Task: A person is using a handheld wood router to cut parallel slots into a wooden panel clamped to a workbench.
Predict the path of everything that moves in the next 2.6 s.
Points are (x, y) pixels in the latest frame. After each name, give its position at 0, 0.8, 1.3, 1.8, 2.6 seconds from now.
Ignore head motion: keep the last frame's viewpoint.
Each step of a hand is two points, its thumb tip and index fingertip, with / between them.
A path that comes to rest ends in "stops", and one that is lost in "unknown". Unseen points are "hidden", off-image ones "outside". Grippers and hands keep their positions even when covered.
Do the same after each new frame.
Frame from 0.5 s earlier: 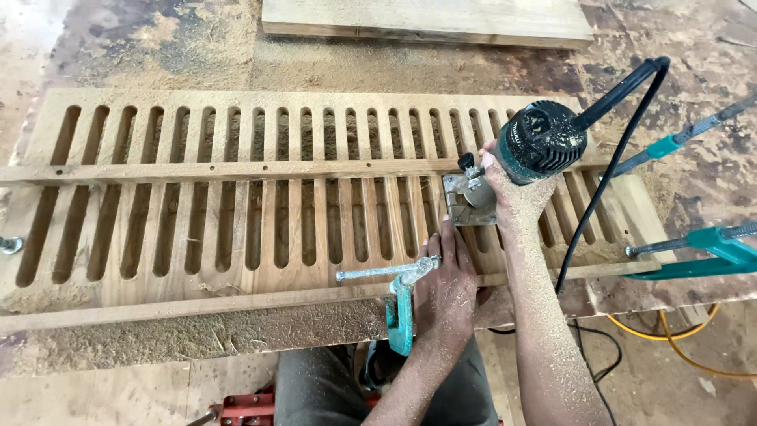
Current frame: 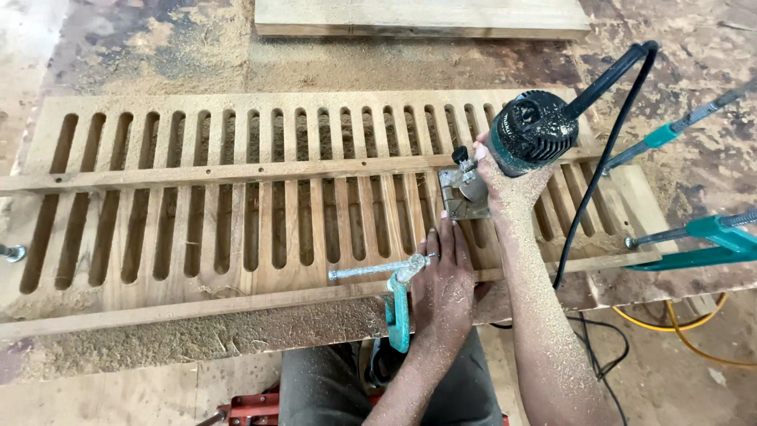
black and teal handheld wood router: (515, 144) (503, 147) (513, 159) (525, 191) (512, 146)
left hand: (484, 288)/(455, 234) (485, 297)/(470, 217) (489, 299)/(461, 227) (490, 307)/(464, 229) (510, 279)/(462, 216)
right hand: (469, 141)/(490, 134) (453, 145)/(512, 124) (475, 163)/(527, 134) (477, 198)/(498, 181) (470, 148)/(503, 123)

